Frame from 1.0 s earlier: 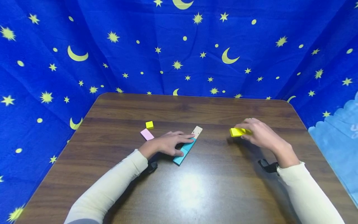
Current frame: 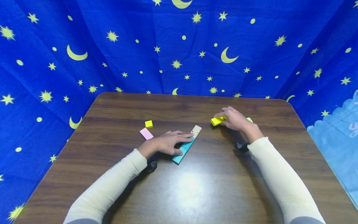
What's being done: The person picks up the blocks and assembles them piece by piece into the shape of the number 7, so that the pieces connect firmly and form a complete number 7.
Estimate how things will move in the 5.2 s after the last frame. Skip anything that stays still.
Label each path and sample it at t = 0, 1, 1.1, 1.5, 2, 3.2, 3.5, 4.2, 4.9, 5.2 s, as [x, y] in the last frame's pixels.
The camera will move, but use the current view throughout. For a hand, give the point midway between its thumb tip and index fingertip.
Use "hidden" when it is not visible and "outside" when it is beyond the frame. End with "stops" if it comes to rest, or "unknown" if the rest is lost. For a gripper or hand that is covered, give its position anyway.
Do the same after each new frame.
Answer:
long yellow block: [218, 120] [205, 121] [205, 121] [203, 123] [203, 125] [205, 123] stops
right hand: [217, 120] [204, 120] [204, 121] [201, 123] [202, 124] [216, 117] [237, 110] [247, 120] stops

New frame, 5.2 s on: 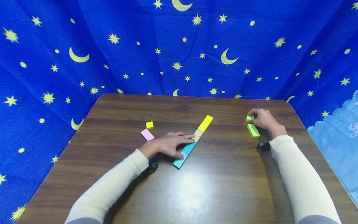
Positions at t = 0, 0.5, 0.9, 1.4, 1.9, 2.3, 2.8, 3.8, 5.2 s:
small light green cube: [250, 118] [248, 116] [239, 114] [224, 114] [215, 113] [213, 113] stops
right hand: [248, 118] [246, 116] [237, 113] [223, 112] [214, 111] [212, 112] [211, 112] [220, 110] [249, 127]

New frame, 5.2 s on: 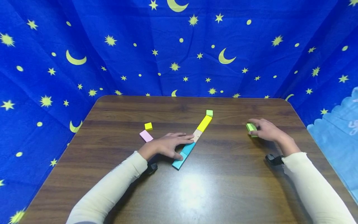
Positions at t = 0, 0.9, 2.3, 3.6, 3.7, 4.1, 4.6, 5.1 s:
long light green block: [252, 129] [251, 129] [217, 106] [198, 108] [198, 109] [198, 111] stops
right hand: [248, 127] [247, 128] [215, 104] [196, 107] [195, 108] [197, 110] [200, 110] [207, 110]

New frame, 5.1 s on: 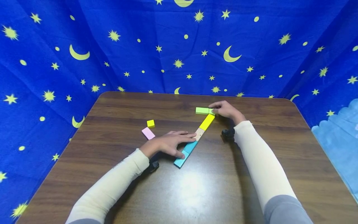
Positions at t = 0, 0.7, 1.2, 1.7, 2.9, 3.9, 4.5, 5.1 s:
pink block: [148, 133] [148, 133] [148, 133] [148, 133] [148, 133] [150, 136] [152, 137] [155, 138]

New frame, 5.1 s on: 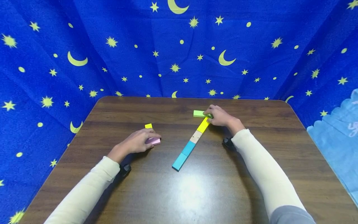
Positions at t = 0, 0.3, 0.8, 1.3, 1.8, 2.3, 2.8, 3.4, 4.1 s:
pink block: [153, 141] [154, 140] [169, 128] [175, 121] [179, 117] [185, 115] [188, 114] stops
left hand: [155, 142] [156, 141] [170, 127] [177, 120] [180, 116] [185, 115] [187, 114] stops

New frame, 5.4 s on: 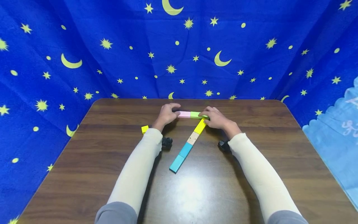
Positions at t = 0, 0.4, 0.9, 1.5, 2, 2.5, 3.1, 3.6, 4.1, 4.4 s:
small yellow cube: [145, 129] [145, 129] [145, 129] [147, 131] [147, 130] [146, 130] [151, 127] [158, 119] [163, 115] [164, 115]
left hand: [178, 109] [158, 112] [145, 117] [146, 128] [147, 131] [147, 130] [151, 126] [158, 119] [162, 115] [164, 114]

